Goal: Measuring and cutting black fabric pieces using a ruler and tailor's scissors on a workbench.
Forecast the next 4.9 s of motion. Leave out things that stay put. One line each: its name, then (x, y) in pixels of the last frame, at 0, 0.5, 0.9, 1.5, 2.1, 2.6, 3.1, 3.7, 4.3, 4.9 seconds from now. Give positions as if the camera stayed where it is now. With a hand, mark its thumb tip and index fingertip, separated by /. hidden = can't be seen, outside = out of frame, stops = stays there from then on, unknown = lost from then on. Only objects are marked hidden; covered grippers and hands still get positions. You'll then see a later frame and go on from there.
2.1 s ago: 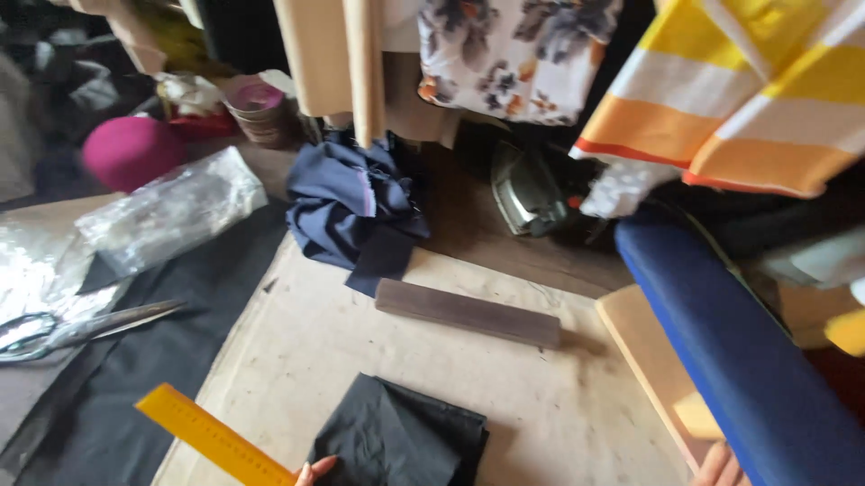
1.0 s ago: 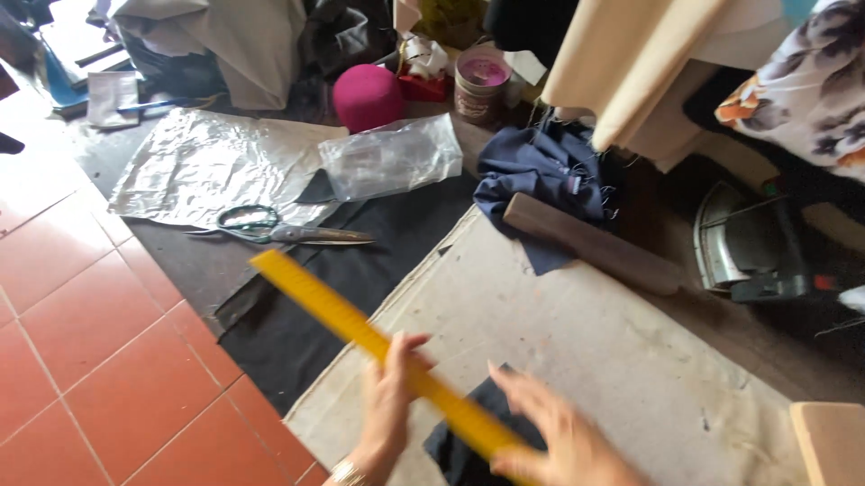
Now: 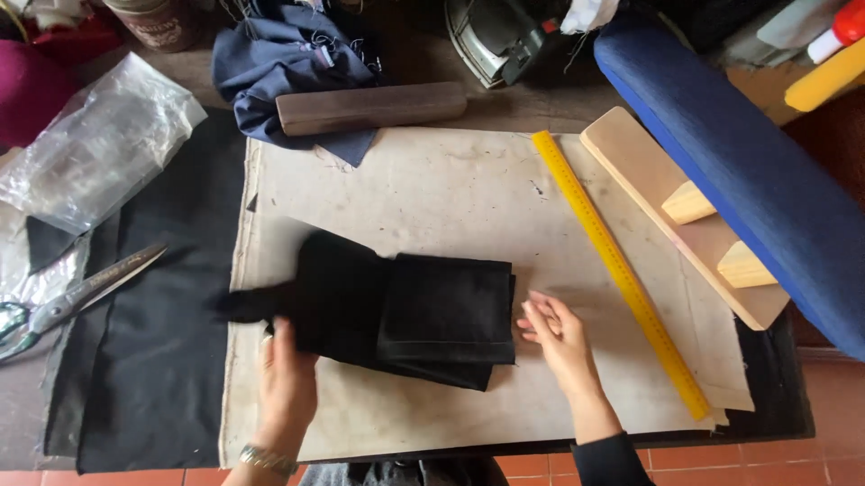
black fabric piece with chalk line: (385, 311) (368, 305) (372, 310) (444, 317) (419, 302) (416, 312) (408, 310) stops
left hand: (285, 320)/(310, 332) (231, 311)/(228, 316) (237, 310)/(229, 312) (223, 327)/(202, 337) (108, 313)/(69, 297) (205, 354)/(197, 330) (374, 408)/(391, 379) (362, 345)/(363, 338) (301, 369)/(331, 332) (284, 344)/(317, 320)
right hand: (528, 308)/(529, 293) (485, 313)/(502, 304) (500, 325)/(511, 326) (653, 318)/(667, 314) (769, 326)/(791, 328) (618, 320)/(620, 312) (521, 296)/(519, 299) (543, 316)/(543, 307) (558, 378)/(572, 380) (517, 348)/(519, 310)

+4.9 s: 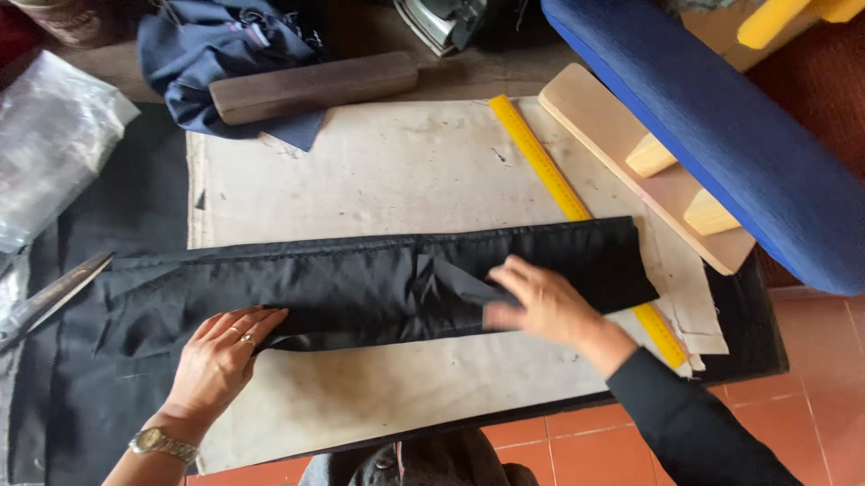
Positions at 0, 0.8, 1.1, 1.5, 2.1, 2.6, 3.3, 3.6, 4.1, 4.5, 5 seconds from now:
yellow ruler: (581, 216) (581, 216) (581, 216) (581, 216) (581, 216) (581, 216) (581, 216) (560, 208) (467, 238) (231, 313) outside
black fabric piece with chalk line: (378, 290) (379, 183) (422, 206) (448, 241) (439, 255) stops
left hand: (251, 341)/(283, 313) outside (626, 174)/(726, 154) (240, 338)/(227, 329) (253, 368)/(224, 384) (234, 364)/(215, 353) (33, 354)/(0, 302) (29, 340)/(13, 297) (108, 350)/(92, 313) (400, 357)/(394, 324) outside
right hand: (491, 319)/(489, 280) (393, 258)/(385, 281) (422, 252)/(428, 249) (459, 291)/(443, 282) (464, 343)/(450, 373) (543, 320)/(547, 321) (609, 293)/(611, 281) (623, 302)/(627, 268) unknown

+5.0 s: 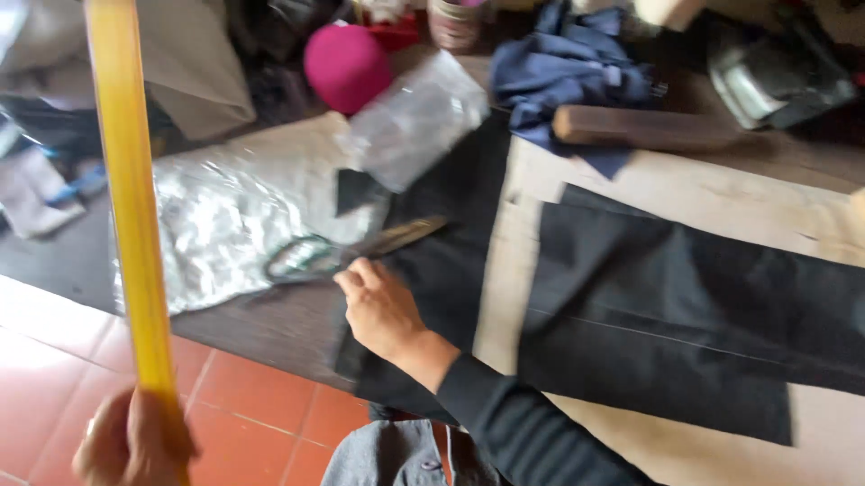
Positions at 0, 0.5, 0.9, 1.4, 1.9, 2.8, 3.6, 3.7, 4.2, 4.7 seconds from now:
yellow ruler: (142, 277) (111, 305) (357, 274) (492, 276) (506, 279) (496, 283) (508, 289) (510, 290) (519, 291) (520, 291)
green-handled tailor's scissors: (354, 252) (353, 265) (412, 308) (428, 307) (422, 306) outside outside outside (791, 485) (786, 485)
left hand: (138, 391)/(188, 423) (124, 336)/(129, 325) (361, 294)/(360, 282) (502, 288)/(488, 275) (503, 280)/(488, 280) (483, 283)/(470, 279) (494, 289)/(481, 288) stops
right hand: (357, 300)/(343, 286) (304, 283)/(299, 286) (392, 347)/(388, 347) (397, 372)/(399, 341) (391, 390)/(427, 335) outside (745, 480)/(745, 478) (743, 479)/(742, 475) (744, 474)/(743, 469) (743, 472)/(740, 468)

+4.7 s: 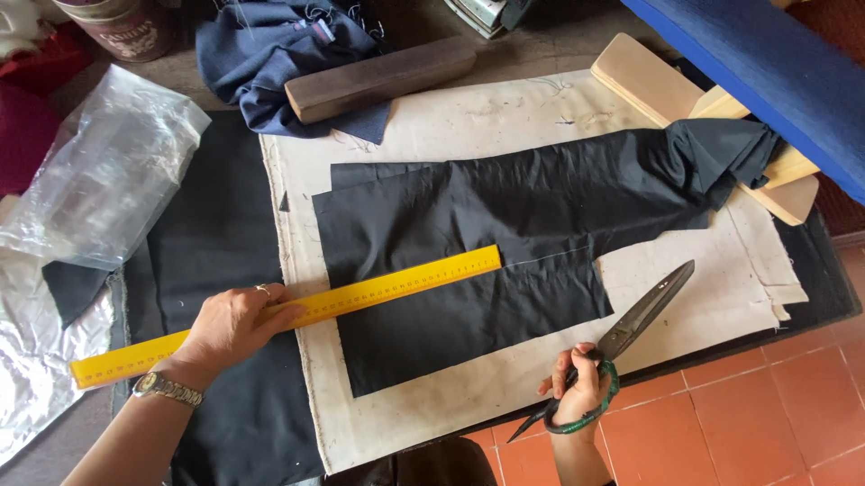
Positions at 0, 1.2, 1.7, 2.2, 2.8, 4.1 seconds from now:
yellow ruler: (291, 313) (168, 263) (232, 196) stops
black fabric piece with chalk line: (514, 229) (514, 229) (514, 229) (512, 229) (535, 211) (397, 252)
green-handled tailor's scissors: (608, 347) (666, 354) (650, 152) (596, 152) (581, 92) (564, 302)
left hand: (299, 311)/(288, 313) (152, 280)/(143, 295) (392, 197)/(380, 149) (424, 208)/(407, 182) (496, 270)/(484, 256) (445, 156)/(436, 138)
right hand: (576, 354)/(574, 351) (629, 353)/(634, 365) (632, 175)/(641, 137) (591, 176)/(595, 151) (614, 98)/(597, 77) (546, 320)/(561, 319)

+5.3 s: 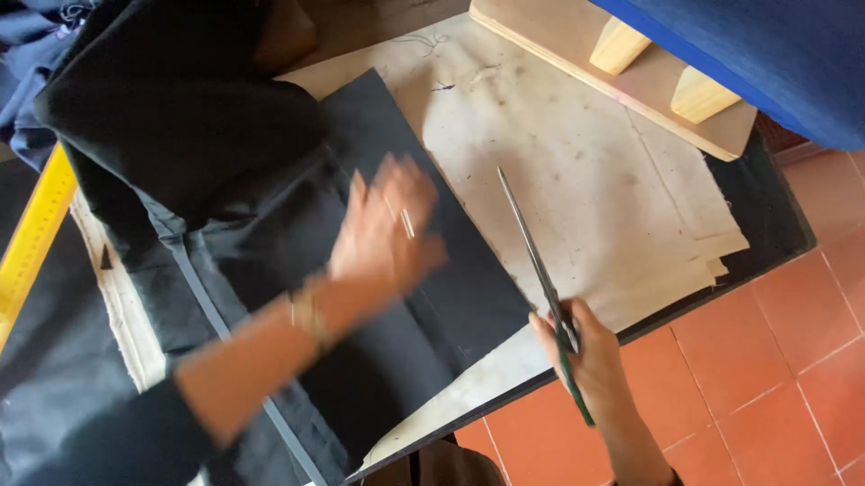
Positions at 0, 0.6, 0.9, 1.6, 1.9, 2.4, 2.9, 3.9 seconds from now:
green-handled tailor's scissors: (554, 308) (581, 480) (563, 473) (548, 476) (541, 475) (528, 448) (522, 433) (520, 434)
left hand: (433, 251)/(427, 186) (370, 429)/(365, 379) (411, 414)/(410, 368) (405, 423)/(414, 377) (403, 422)/(410, 378) (401, 420)/(410, 372) stops
right hand: (532, 323)/(548, 330) (592, 476)/outside outside outside outside (535, 482)/outside (527, 467)/(533, 484) (529, 470)/(519, 476)

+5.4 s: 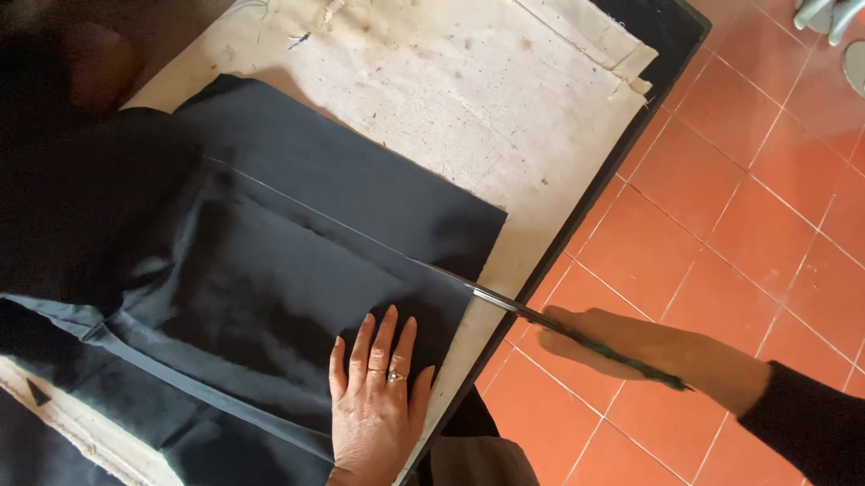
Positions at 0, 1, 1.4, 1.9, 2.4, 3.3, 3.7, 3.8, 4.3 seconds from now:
black fabric piece with chalk line: (223, 270) (223, 270) (223, 270) (223, 270) (223, 270) (223, 270) (223, 270) (223, 270) (186, 291)
green-handled tailor's scissors: (524, 312) (480, 288) (470, 283) (450, 273) (441, 271) (488, 268) (493, 112) (483, 103) (474, 103)
left hand: (430, 368)/(412, 320) (429, 369)/(407, 320) (428, 368)/(406, 320) (427, 368)/(404, 318) (429, 368)/(405, 319) (399, 389)/(382, 350) (145, 430)/(69, 445) (145, 409)/(109, 429) (180, 421)/(183, 441)
right hand: (542, 335)/(569, 351) (488, 309)/(516, 329) (470, 301)/(511, 319) (444, 288)/(466, 310) (435, 286)/(458, 311) (499, 295)/(514, 293) (491, 156)/(515, 121) (482, 144)/(501, 103) (480, 140)/(490, 97)

